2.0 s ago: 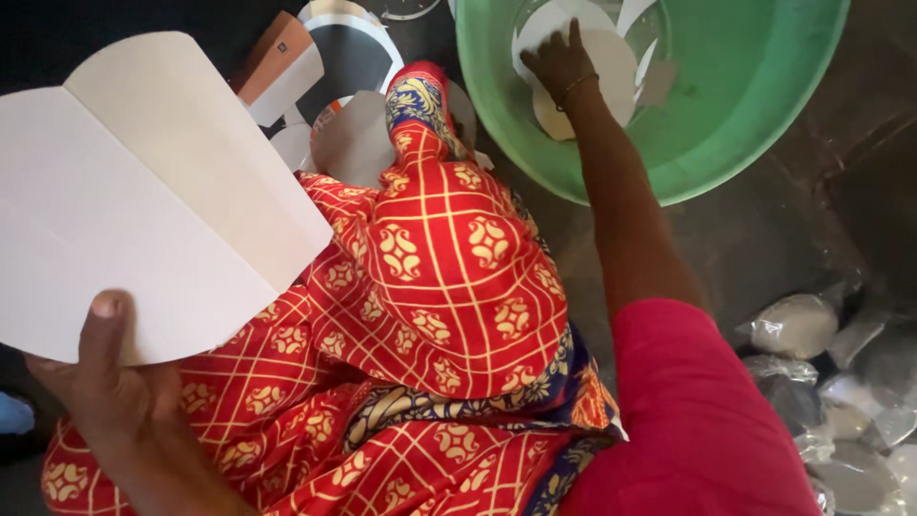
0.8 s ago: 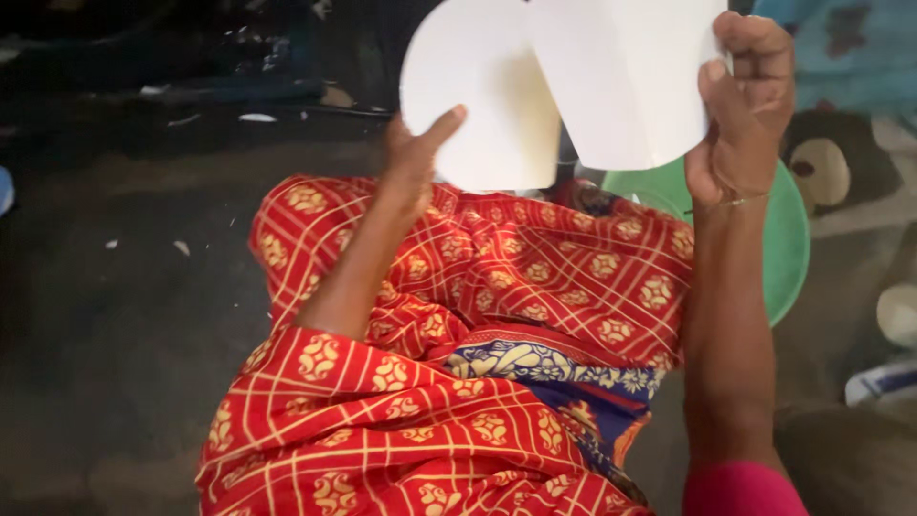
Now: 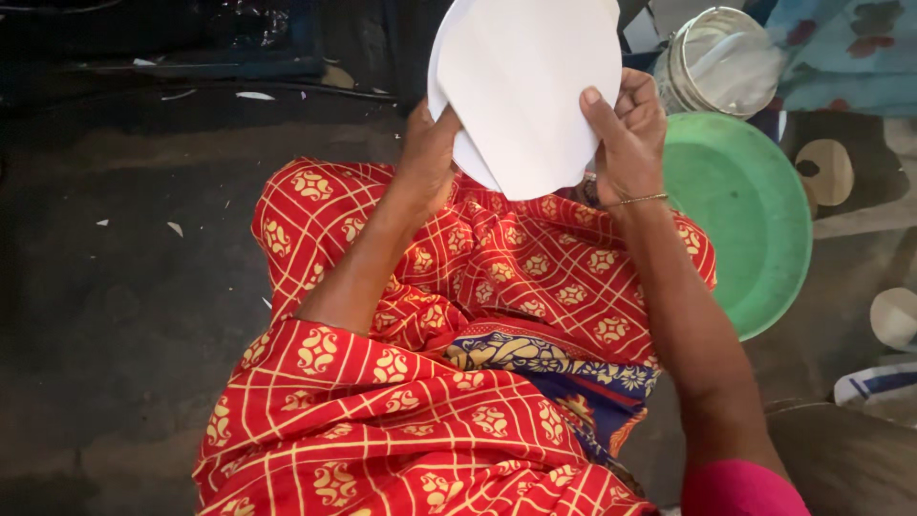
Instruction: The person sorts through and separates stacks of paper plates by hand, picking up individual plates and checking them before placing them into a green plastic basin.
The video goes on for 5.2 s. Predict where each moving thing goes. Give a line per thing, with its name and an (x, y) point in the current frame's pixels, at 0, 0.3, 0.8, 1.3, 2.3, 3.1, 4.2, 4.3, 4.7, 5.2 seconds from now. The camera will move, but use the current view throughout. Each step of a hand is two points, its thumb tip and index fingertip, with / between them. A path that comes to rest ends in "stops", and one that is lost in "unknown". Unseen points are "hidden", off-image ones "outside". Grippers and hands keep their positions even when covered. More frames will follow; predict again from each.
stack of white card cut-outs with creased sheet: (509, 93) (534, 90) (513, 93) (495, 77) (481, 112) (493, 105) (488, 86) (486, 87) (493, 88) (512, 86)
white rounded card cut-out: (651, 222) (651, 222) (651, 222) (651, 222) (651, 222) (710, 211) (513, 73) (495, 79) (491, 87) (508, 86)
left hand: (465, 93)/(475, 78) (462, 87)/(479, 75) (498, 115)/(475, 93) (474, 119)/(448, 80) (472, 140)/(451, 111) (479, 136)/(444, 98) (461, 111)/(443, 83) (454, 111)/(445, 84) (431, 102)/(441, 80) (418, 98)/(447, 81)
right hand: (586, 93)/(606, 73) (595, 92)/(611, 85) (575, 108)/(584, 99) (706, 225)/(713, 232) (664, 236)/(717, 235) (713, 230)/(718, 225) (584, 86)/(602, 45) (561, 93)/(574, 65) (573, 87)/(581, 75) (585, 88)/(599, 60)

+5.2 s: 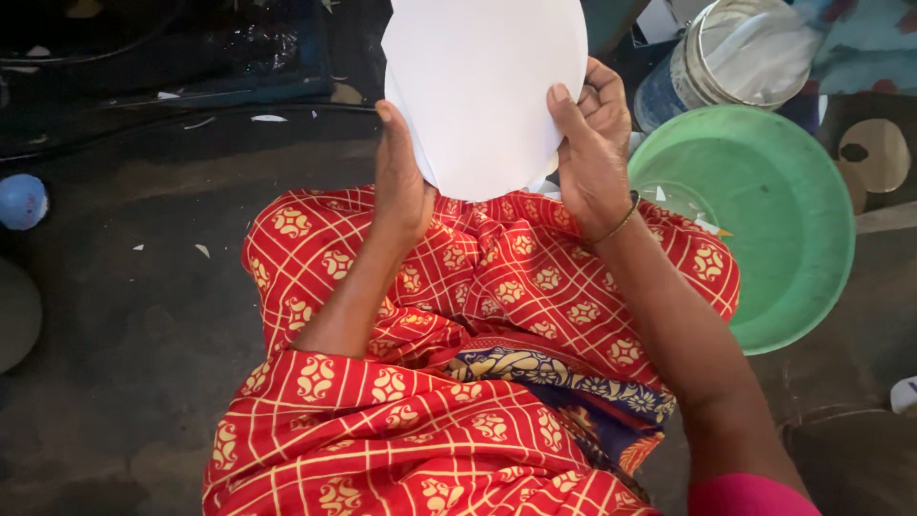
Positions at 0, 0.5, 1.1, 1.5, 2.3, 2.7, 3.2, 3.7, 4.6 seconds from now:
stack of white card cut-outs with creased sheet: (483, 93) (469, 98) (501, 112) (481, 115) (497, 100) (505, 89) (517, 138) (520, 141) (518, 101)
white rounded card cut-out: (484, 93) (469, 99) (498, 112) (480, 114) (501, 98) (507, 87) hidden hidden hidden
left hand: (386, 112)/(421, 92) (437, 116)/(408, 90) (437, 116)/(406, 74) (433, 117)/(383, 80) (443, 117)/(410, 78) (448, 126)/(415, 78) (464, 172)/(475, 162) (461, 177)/(470, 162) (454, 146)/(441, 116)
right hand: (555, 91)/(571, 62) (563, 87)/(575, 75) (593, 83)/(562, 75) (518, 131)/(514, 104) (512, 126)/(529, 96) (529, 121)/(548, 86) (553, 123)/(554, 97) (558, 129)/(556, 101) (559, 117)/(581, 50)

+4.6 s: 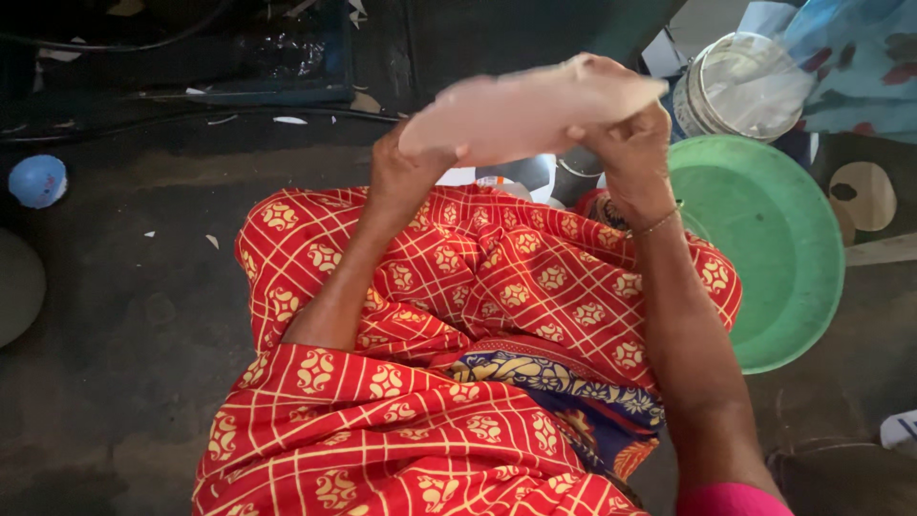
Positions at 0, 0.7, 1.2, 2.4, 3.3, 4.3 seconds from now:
stack of white card cut-outs with creased sheet: (530, 112) (689, 104) (704, 54) (561, 171) (550, 171) (589, 89)
printed round card discs: hidden (513, 135) (460, 75) (501, 106) (494, 98) (381, 48)
left hand: (465, 151)/(453, 121) (464, 181)/(472, 154) (418, 116)/(406, 87) (452, 123)/(432, 96) (442, 116)/(427, 86) (340, 80)/(314, 49)
right hand: (570, 130)/(594, 68) (723, 113)/(751, 75) (744, 82)/(785, 47) (611, 91)/(577, 64) (543, 142)/(568, 77) (613, 103)/(641, 66)

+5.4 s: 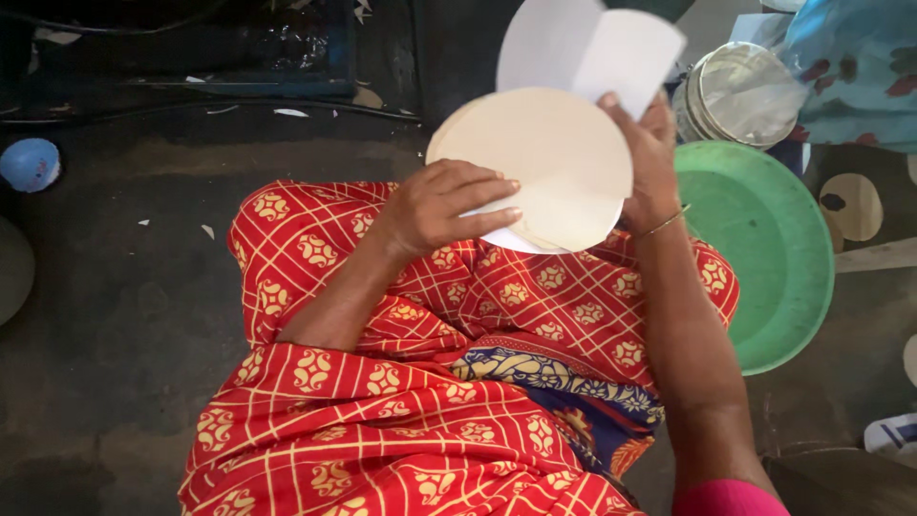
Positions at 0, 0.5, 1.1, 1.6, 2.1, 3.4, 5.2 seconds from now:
stack of white card cut-outs with creased sheet: (590, 60) (584, 67) (574, 130) (555, 178) (523, 191) (528, 161) (525, 157)
printed round card discs: (530, 168) (526, 162) (453, 86) (477, 105) (483, 109) (509, 117) (507, 137)
left hand: (495, 215)/(514, 210) (487, 180)/(506, 165) (430, 115)/(415, 92) (445, 131)/(435, 106) (450, 141)/(434, 108) (626, 457)/(642, 429) unknown
right hand: (612, 96)/(621, 75) (598, 104)/(607, 78) (597, 114)/(609, 91) (570, 133)/(552, 107) (533, 146)/(549, 113) (536, 124)/(554, 112) (550, 113)/(562, 119)

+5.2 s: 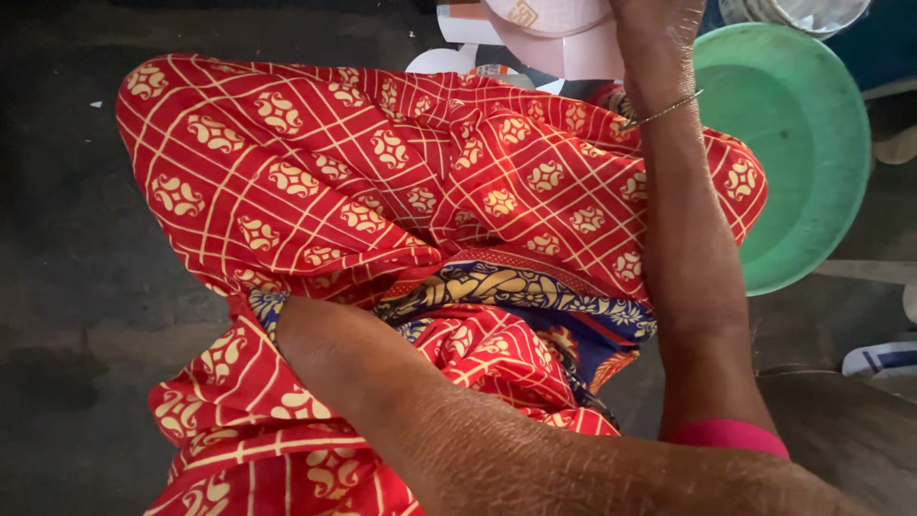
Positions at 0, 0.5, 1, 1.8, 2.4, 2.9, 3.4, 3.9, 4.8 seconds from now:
stack of white card cut-outs with creased sheet: (566, 40) (561, 43) (554, 46) (553, 54) (555, 56) (573, 28) outside (568, 39) outside
printed round card discs: (547, 11) (543, 9) (536, 6) (542, 9) (546, 14) (565, 1) outside outside outside

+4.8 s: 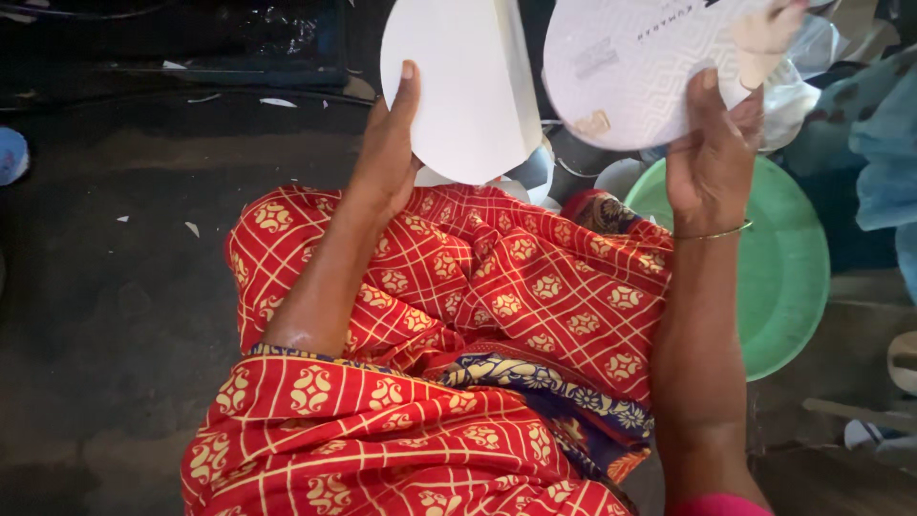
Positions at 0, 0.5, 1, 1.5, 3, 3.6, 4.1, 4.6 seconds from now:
stack of white card cut-outs with creased sheet: (461, 86) (443, 98) (444, 87) (398, 69) (342, 49) (368, 30) (362, 45) (375, 43)
printed round card discs: (662, 60) (597, 74) (447, 82) (397, 65) (343, 45) (369, 27) (362, 41) (376, 40)
grey cardboard disc: hidden hidden (501, 194) (501, 194) (501, 194) (483, 179) (527, 128) (506, 135)
left hand: (409, 70)/(431, 68) (417, 91)/(428, 98) (401, 104)/(400, 100) (353, 94)/(345, 83) (322, 46)/(313, 39) (357, 26)/(339, 26) (346, 28)/(333, 25) (360, 34)/(346, 30)
right hand: (701, 79)/(734, 38) (590, 98)/(622, 80) (422, 162)/(409, 118) (454, 170)/(445, 142) (446, 219)/(439, 202) (479, 171)/(458, 149) (546, 105)/(544, 91) (545, 118)/(546, 110)

